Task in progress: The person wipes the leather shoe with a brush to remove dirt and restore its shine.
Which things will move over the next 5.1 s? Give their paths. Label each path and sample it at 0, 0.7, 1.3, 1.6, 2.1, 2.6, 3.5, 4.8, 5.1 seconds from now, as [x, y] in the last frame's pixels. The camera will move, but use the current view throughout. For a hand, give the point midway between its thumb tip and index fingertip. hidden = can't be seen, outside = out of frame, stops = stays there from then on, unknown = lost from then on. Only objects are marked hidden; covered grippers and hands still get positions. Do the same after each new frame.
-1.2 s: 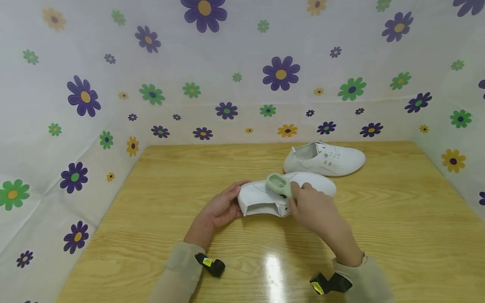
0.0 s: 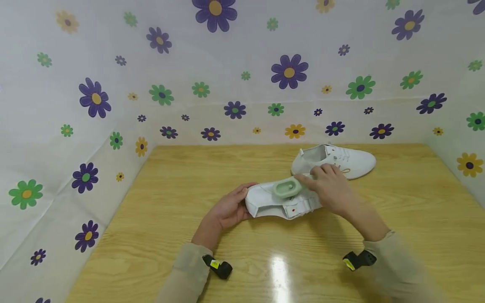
white leather shoe: [294, 200] [297, 197] [297, 197] [293, 199] [295, 197] [296, 194] [296, 200] [292, 194] [299, 187]
light green shoe brush: [305, 182] [312, 175] [313, 180] [283, 186] [296, 187] [325, 172] [312, 188] [302, 189] [276, 197]
right hand: [295, 180] [299, 171] [296, 178] [273, 182] [284, 181] [305, 173] [301, 183] [290, 183] [268, 187]

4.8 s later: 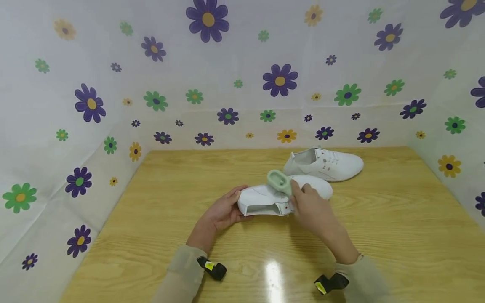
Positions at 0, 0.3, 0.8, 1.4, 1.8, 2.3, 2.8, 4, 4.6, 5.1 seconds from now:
white leather shoe: [283, 198] [290, 190] [286, 197] [285, 197] [284, 197] [283, 205] stops
light green shoe brush: [293, 193] [267, 202] [318, 186] [320, 190] [319, 195] [335, 206] [337, 209] [339, 211] stops
left hand: [236, 186] [238, 186] [238, 186] [238, 185] [237, 186] [238, 192] [234, 199] [240, 206] [241, 206] [236, 203]
right hand: [281, 188] [260, 192] [305, 180] [308, 189] [308, 199] [316, 206] [320, 212] [324, 215] stops

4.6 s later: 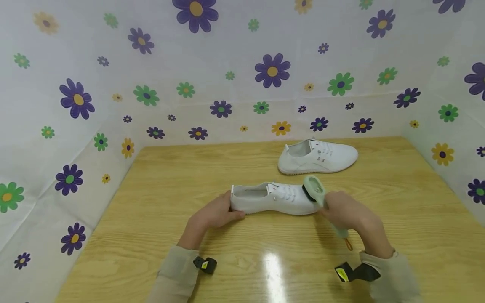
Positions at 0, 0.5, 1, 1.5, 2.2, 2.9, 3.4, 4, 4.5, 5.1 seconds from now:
light green shoe brush: [327, 205] [330, 206] [333, 210] [343, 211] [340, 212] [341, 198] [348, 186] [343, 193] [343, 196] [341, 201]
right hand: [313, 210] [316, 210] [319, 213] [325, 212] [327, 214] [325, 199] [326, 187] [326, 195] [327, 201] [324, 205]

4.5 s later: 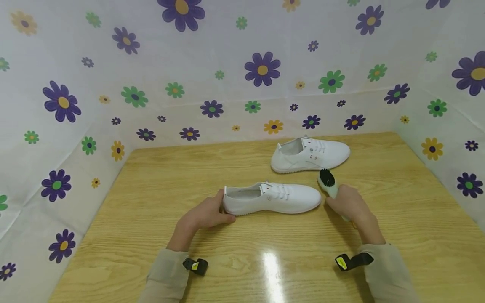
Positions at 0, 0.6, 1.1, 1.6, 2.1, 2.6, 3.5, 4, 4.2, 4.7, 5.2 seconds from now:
white leather shoe: [271, 199] [272, 199] [272, 199] [272, 199] [272, 199] [271, 201] [271, 200] [271, 199] [267, 199] [250, 201] [231, 205]
light green shoe brush: [335, 194] [334, 199] [335, 199] [335, 200] [336, 200] [340, 203] [332, 209] stops
left hand: [227, 203] [227, 203] [226, 203] [227, 202] [225, 203] [223, 201] [226, 198] [227, 202] [224, 202] [207, 210] [194, 223]
right hand: [319, 198] [317, 203] [316, 204] [316, 204] [315, 204] [317, 198] [304, 196] [298, 196] [294, 198] [277, 198] [254, 190]

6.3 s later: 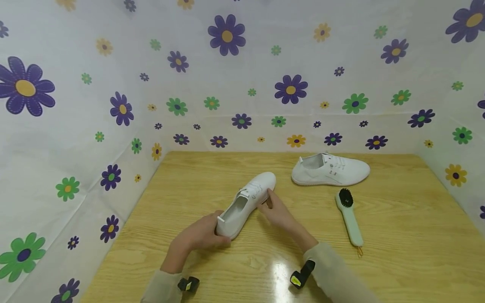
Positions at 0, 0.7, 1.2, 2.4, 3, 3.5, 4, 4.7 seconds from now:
white leather shoe: [246, 204] [243, 201] [240, 198] [226, 186] [222, 183] [218, 178] stops
left hand: [223, 225] [224, 223] [222, 221] [211, 212] [208, 209] [206, 204] stops
right hand: [255, 191] [238, 202] [231, 206] [220, 202] [217, 201] [214, 196] stops

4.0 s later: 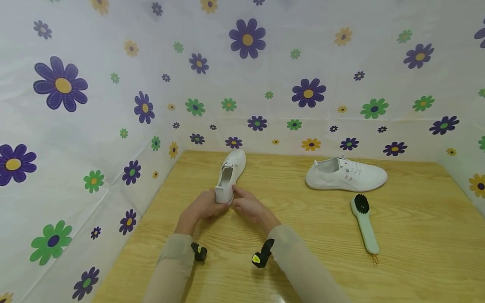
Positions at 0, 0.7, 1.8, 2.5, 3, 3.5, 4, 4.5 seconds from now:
left hand: [219, 200] [219, 200] [261, 205] [270, 204] [278, 187] [292, 176] [306, 173] [304, 177]
right hand: [226, 192] [225, 194] [270, 208] [297, 207] [313, 209] [320, 210] stops

